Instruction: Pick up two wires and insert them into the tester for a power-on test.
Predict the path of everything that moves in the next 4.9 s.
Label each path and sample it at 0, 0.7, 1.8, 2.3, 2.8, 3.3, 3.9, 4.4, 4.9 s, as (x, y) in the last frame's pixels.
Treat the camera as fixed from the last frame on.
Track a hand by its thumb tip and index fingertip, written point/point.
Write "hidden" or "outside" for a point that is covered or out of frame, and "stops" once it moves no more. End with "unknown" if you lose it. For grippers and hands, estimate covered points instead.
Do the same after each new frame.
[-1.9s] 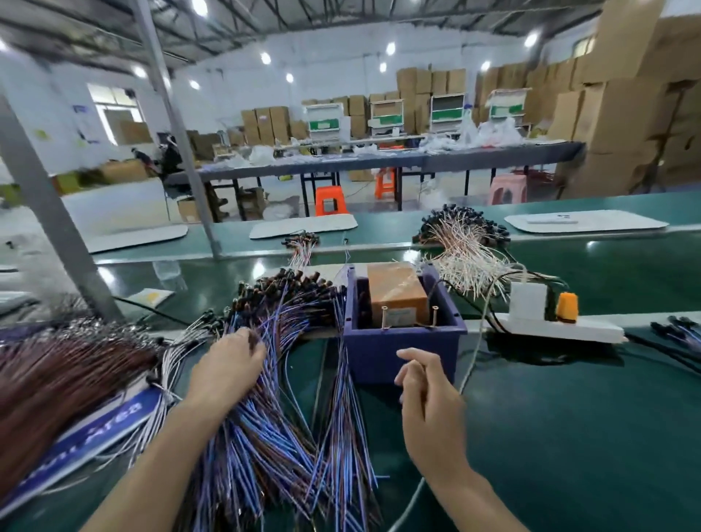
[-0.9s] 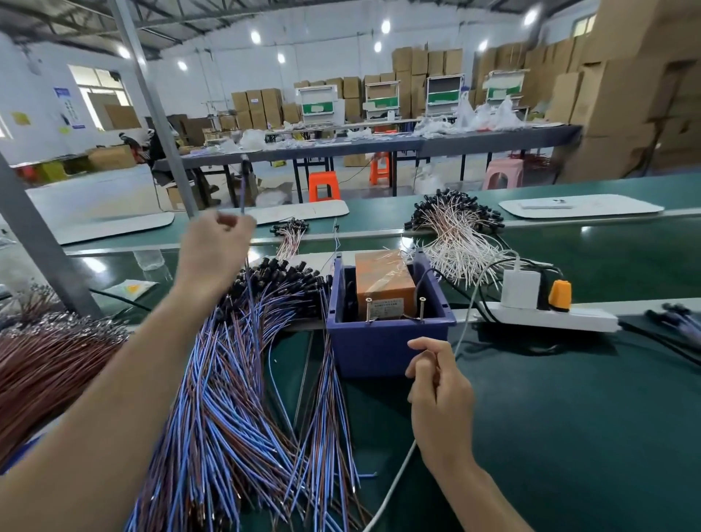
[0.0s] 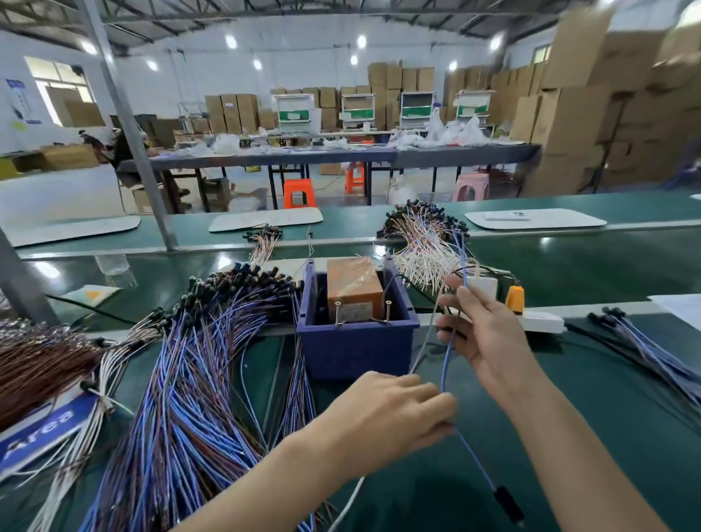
blue and brown wire pair with small bulb: (445, 382) (391, 419) (326, 396) (317, 441) (320, 449) (317, 455) stops
left hand: (459, 421)/(442, 417) (385, 312)/(397, 306) (283, 308)/(290, 283) (290, 332)/(290, 322) (299, 338)/(301, 321) (301, 337)/(303, 323) stops
right hand: (456, 290)/(441, 280) (391, 350)/(381, 319) (443, 326)/(439, 316) (427, 353)/(425, 343) stops

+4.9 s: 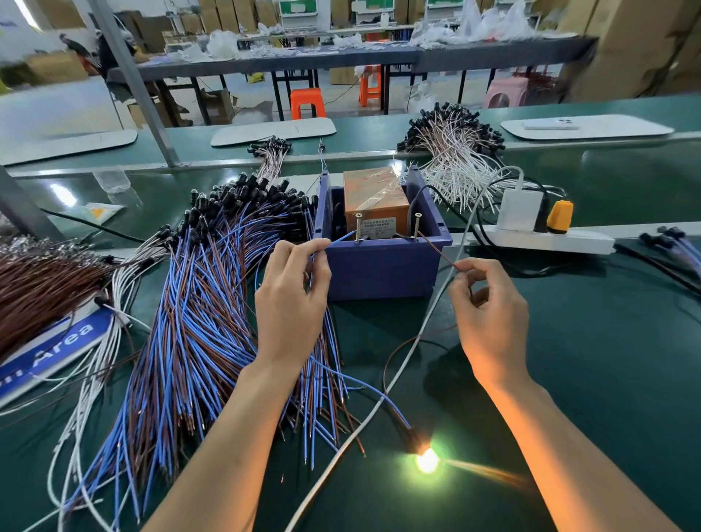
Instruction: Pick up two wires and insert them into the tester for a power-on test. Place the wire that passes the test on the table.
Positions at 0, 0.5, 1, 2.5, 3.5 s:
blue and brown wire pair with small bulb: (342, 376) (342, 374) (371, 332) outside outside
left hand: (321, 254)/(324, 239) (312, 250)/(315, 239) (339, 169)/(338, 171) (662, 188)/(682, 186) (554, 136)/(592, 105)
right hand: (458, 277)/(456, 267) (472, 269)/(468, 262) (492, 205)/(492, 195) outside (515, 255)/(496, 249)

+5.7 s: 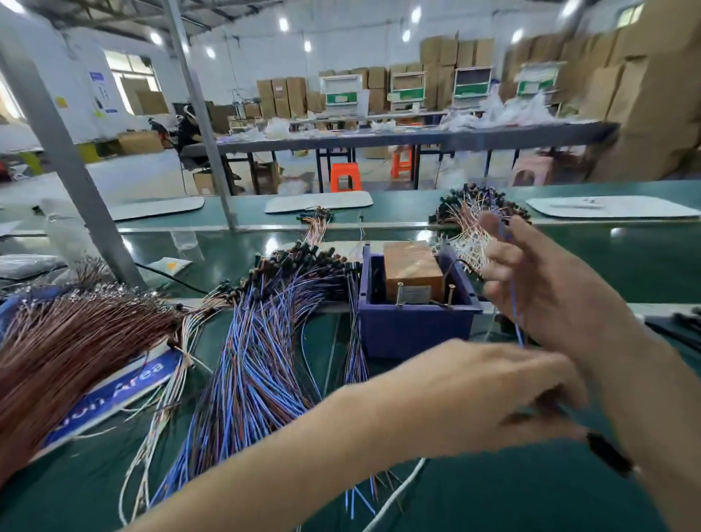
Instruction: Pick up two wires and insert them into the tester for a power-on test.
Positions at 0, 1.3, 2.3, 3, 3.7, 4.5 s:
blue and brown wire pair with small bulb: (519, 329) (461, 362) (393, 432) (391, 431) (397, 436) (400, 439)
left hand: (635, 421)/(628, 394) (419, 243)/(417, 221) (360, 318)/(361, 310) (365, 317)/(366, 309) (370, 316)/(372, 309) (374, 315)/(374, 309)
right hand: (506, 209)/(478, 215) (446, 270)/(430, 267) (496, 334)/(492, 326) (497, 339)/(491, 331) stops

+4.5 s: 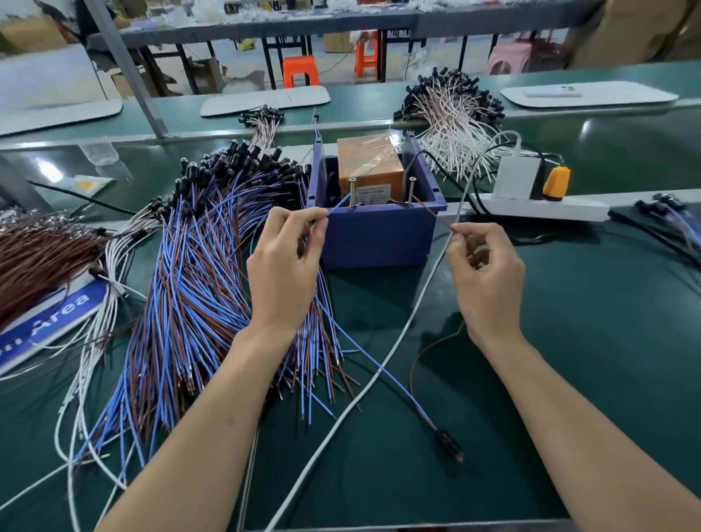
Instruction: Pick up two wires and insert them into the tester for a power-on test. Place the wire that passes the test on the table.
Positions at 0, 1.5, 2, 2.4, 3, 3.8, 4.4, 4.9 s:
blue and brown wire pair with small bulb: (356, 346) (360, 351) (361, 352) (356, 332) (618, 137) outside outside hidden
left hand: (322, 219)/(323, 212) (320, 221)/(322, 214) (321, 222)/(323, 214) (301, 204)/(301, 203) outside (680, 178)/outside outside (305, 109)/(329, 89)
right hand: (455, 236)/(452, 229) (455, 236)/(451, 226) (454, 236)/(451, 225) (480, 222)/(476, 214) outside outside outside (344, 204)/(319, 202)

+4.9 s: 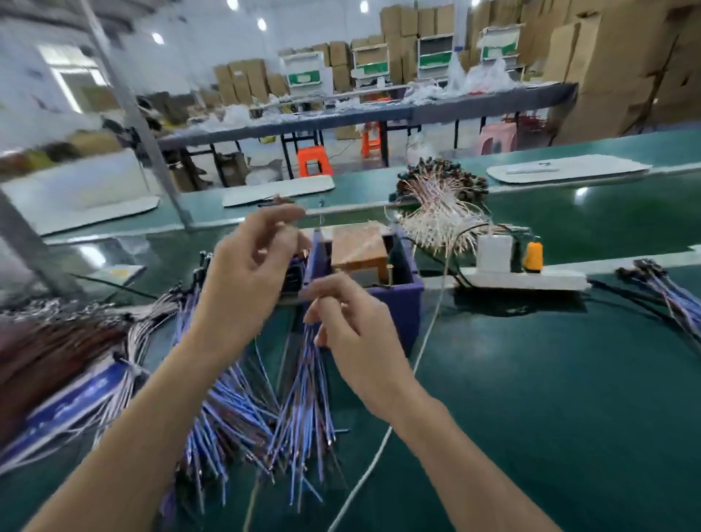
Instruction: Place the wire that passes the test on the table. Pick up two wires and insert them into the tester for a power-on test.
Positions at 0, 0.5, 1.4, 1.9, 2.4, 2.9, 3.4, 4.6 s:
blue and brown wire pair with small bulb: hidden hidden hidden (430, 226) (471, 318) (404, 302) (387, 288) (393, 387)
left hand: (288, 229)/(306, 214) (185, 292)/(184, 298) unknown
right hand: (322, 299)/(300, 299) (309, 345)/(286, 348) (336, 316)/(310, 319) (420, 143)/(376, 151) (474, 246)/(460, 231) (390, 264)/(377, 247) (376, 246)/(363, 237) (465, 314)/(451, 294)

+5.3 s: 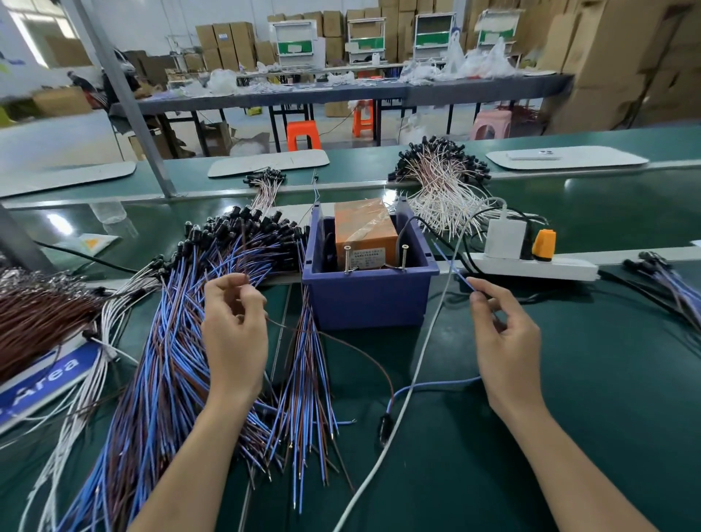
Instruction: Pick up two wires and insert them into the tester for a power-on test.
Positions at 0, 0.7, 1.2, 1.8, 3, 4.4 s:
blue and brown wire pair with small bulb: (403, 388) (400, 383) (399, 383) (398, 385) (400, 385) (473, 257)
left hand: (250, 285)/(252, 281) (271, 287)/(277, 273) (291, 295)/(298, 281) (302, 299)/(311, 286) (311, 304)/(316, 288) (536, 125)/(545, 116)
right hand: (476, 294)/(466, 280) (468, 296)/(465, 294) (463, 300)/(457, 292) (462, 300)/(455, 295) (458, 303)/(451, 292) (503, 128)/(481, 131)

